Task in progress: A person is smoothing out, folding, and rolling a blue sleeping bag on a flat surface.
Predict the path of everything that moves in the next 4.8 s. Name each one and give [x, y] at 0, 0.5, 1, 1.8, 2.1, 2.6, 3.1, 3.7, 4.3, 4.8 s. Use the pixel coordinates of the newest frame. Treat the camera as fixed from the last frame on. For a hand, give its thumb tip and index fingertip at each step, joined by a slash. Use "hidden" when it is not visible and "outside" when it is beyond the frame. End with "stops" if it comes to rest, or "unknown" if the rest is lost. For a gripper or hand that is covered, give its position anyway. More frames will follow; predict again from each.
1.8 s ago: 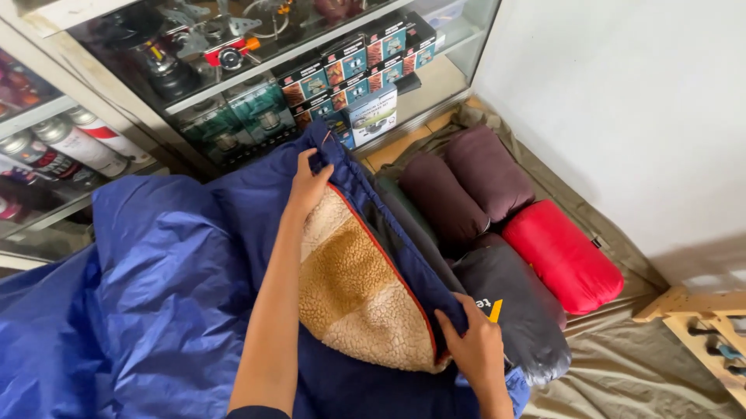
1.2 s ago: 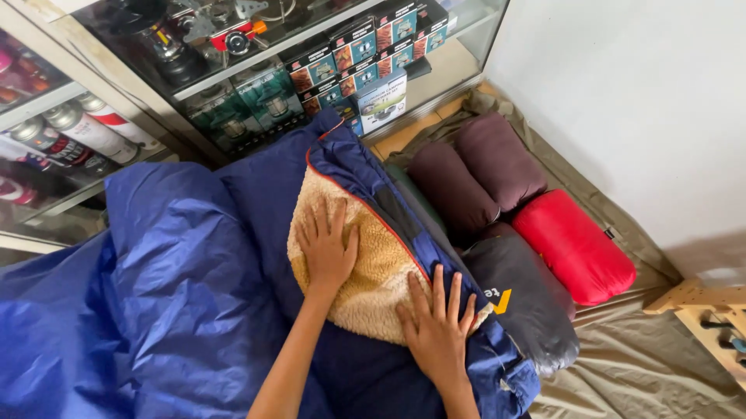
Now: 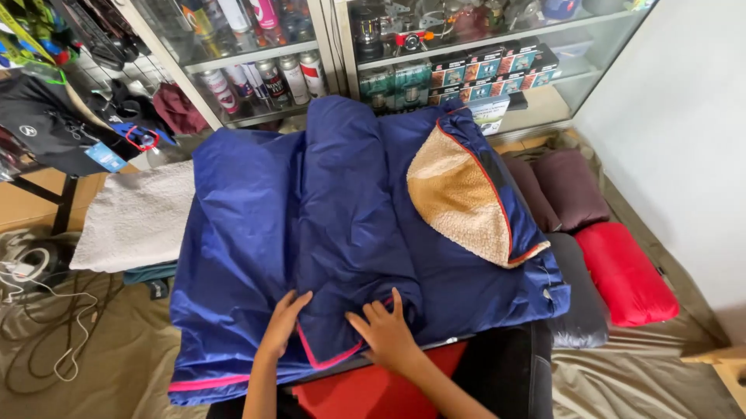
blue sleeping bag with red zipper: [344, 239] [347, 252] [349, 253] [355, 259] [355, 261] [352, 258] [355, 261] [350, 264] [353, 270] [364, 289]
left hand: [311, 294]/[315, 293] [460, 236]/[463, 208] [389, 343]/[387, 315] [309, 360]/[295, 334] [312, 350]/[308, 322] [168, 393]/[151, 380] [183, 400]/[167, 383] [108, 407]/[103, 404] outside unknown
right hand: [364, 354]/[348, 313] [538, 276]/[530, 275] [541, 260]/[561, 272] [596, 211]/[582, 200] [571, 195]/[557, 196] [562, 268]/[559, 263] [565, 274]/[566, 272] [575, 243]/[586, 251] [582, 261]/[591, 269] [551, 297]/[567, 272]

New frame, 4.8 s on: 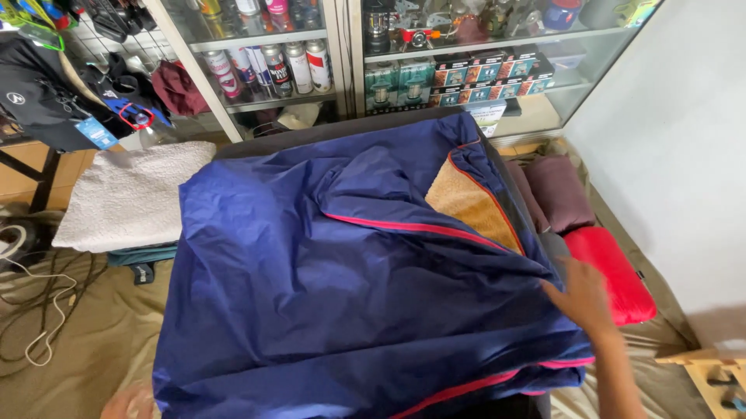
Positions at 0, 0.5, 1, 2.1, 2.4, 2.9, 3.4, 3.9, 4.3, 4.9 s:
blue sleeping bag with red zipper: [361, 274] [357, 249] [356, 232] [348, 216] [350, 200] [365, 207] [359, 221] [367, 231] [365, 239] [368, 237]
right hand: [542, 285]/[558, 263] [399, 218]/[393, 197] [484, 160]/[498, 163] [467, 145]/[471, 150] [479, 110]/[492, 95] [488, 178]/[496, 173] [539, 241]/[546, 244] [547, 259]/[569, 251] [459, 305]/[461, 285] [520, 327]/[507, 289]

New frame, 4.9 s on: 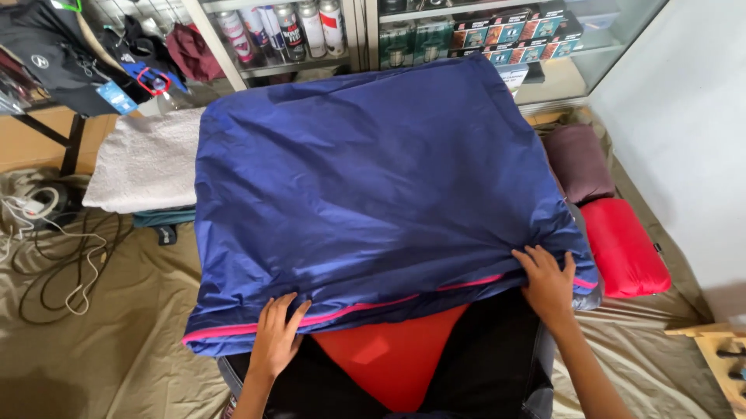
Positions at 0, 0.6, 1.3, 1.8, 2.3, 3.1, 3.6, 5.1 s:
blue sleeping bag with red zipper: [379, 198] [374, 183] [367, 167] [371, 177] [374, 179] [373, 181] [373, 179] [374, 212]
left hand: [297, 331]/[308, 303] [211, 295]/[206, 276] [203, 259]/[196, 259] [189, 247]/[182, 262] [171, 255]/[172, 260] [351, 232]/[348, 217] [351, 231]/[348, 218] [213, 270]/[180, 254]
right hand: [528, 288]/[516, 252] [579, 246]/[570, 221] [554, 175]/[566, 185] [569, 175]/[582, 191] [565, 180]/[582, 197] [402, 240]/[398, 219] [527, 193]/[530, 182] [540, 198]/[568, 174]

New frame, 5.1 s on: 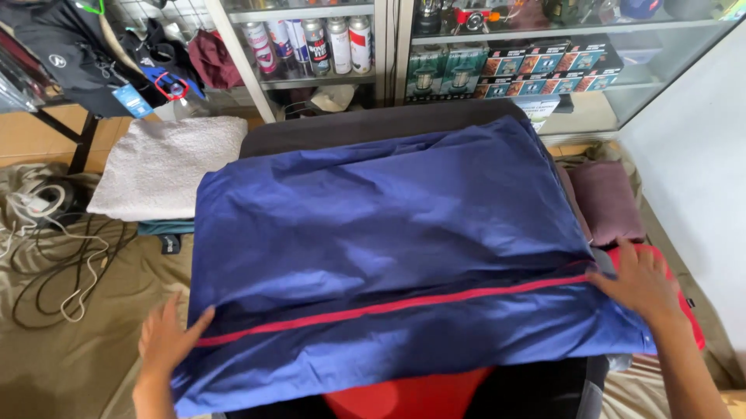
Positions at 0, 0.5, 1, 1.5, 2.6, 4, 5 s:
blue sleeping bag with red zipper: [396, 262] [395, 237] [389, 231] [391, 242] [395, 299] [399, 303] [402, 287]
left hand: [215, 311]/[181, 288] [299, 186]/[296, 168] [278, 188]/[262, 151] [282, 196]/[278, 166] [239, 310]/[257, 284] [410, 313]/[399, 284] [342, 293]/[339, 287]
right hand: [584, 263]/[615, 238] [459, 156]/[456, 138] [504, 158]/[501, 125] [501, 145]/[492, 147] [569, 280]/[558, 259] [545, 274]/[548, 267] [549, 264]/[546, 256]

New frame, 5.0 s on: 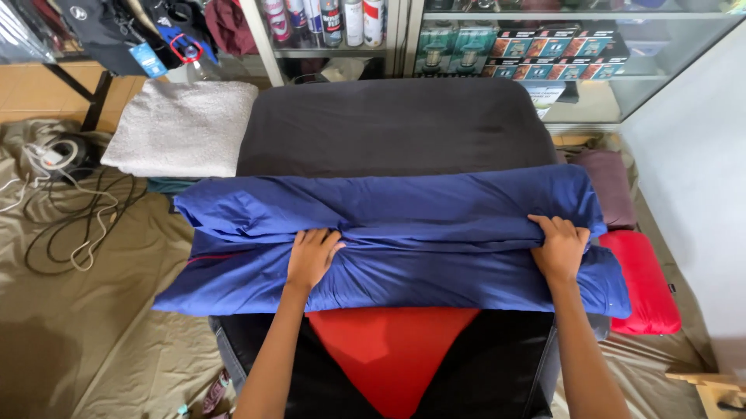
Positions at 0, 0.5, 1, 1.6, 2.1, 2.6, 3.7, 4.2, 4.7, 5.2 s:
blue sleeping bag with red zipper: [396, 242] [396, 241] [386, 244] [384, 244] [386, 246] [381, 252] [392, 244] stops
left hand: [340, 245]/[337, 239] [339, 244]/[344, 239] [422, 224]/[422, 200] [420, 243]/[425, 217] [445, 222]/[435, 206] [462, 229]/[451, 199] [220, 169]/[215, 172] [217, 242]/[180, 219] [266, 206]/[248, 188] [269, 216]/[250, 198]
right hand: [535, 228]/[533, 220] [528, 220]/[530, 219] [529, 224]/[527, 227] [507, 203]/[539, 185] [500, 217]/[541, 188] [501, 216]/[541, 198] [487, 211]/[519, 197] [488, 212]/[519, 198] [487, 215]/[518, 199] [490, 215]/[506, 195]

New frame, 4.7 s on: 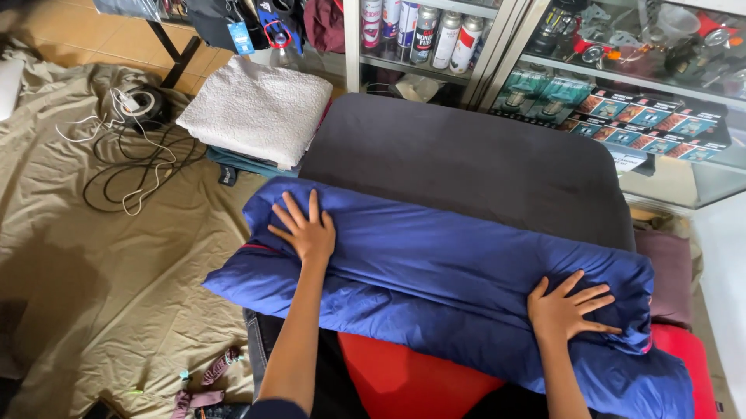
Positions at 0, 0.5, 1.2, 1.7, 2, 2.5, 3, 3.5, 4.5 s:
blue sleeping bag with red zipper: [441, 283] [442, 285] [443, 293] [445, 295] [440, 290] [445, 290] [451, 283] [479, 213] [462, 218]
left hand: [326, 213]/[313, 190] [326, 223]/[312, 201] [356, 235]/[348, 215] [293, 243]/[234, 223] [278, 235]/[251, 230] [266, 241]/[260, 239] [268, 199]/[259, 205] [366, 139]/[353, 119] [511, 325]/[502, 285]
right hand: [545, 281]/[583, 273] [549, 282]/[571, 266] [579, 302]/[611, 295] [641, 331]/[651, 329] [629, 312]/[676, 315] [637, 317]/[653, 323] [648, 319]/[645, 322] [601, 302]/[605, 314] [564, 325]/[562, 331]

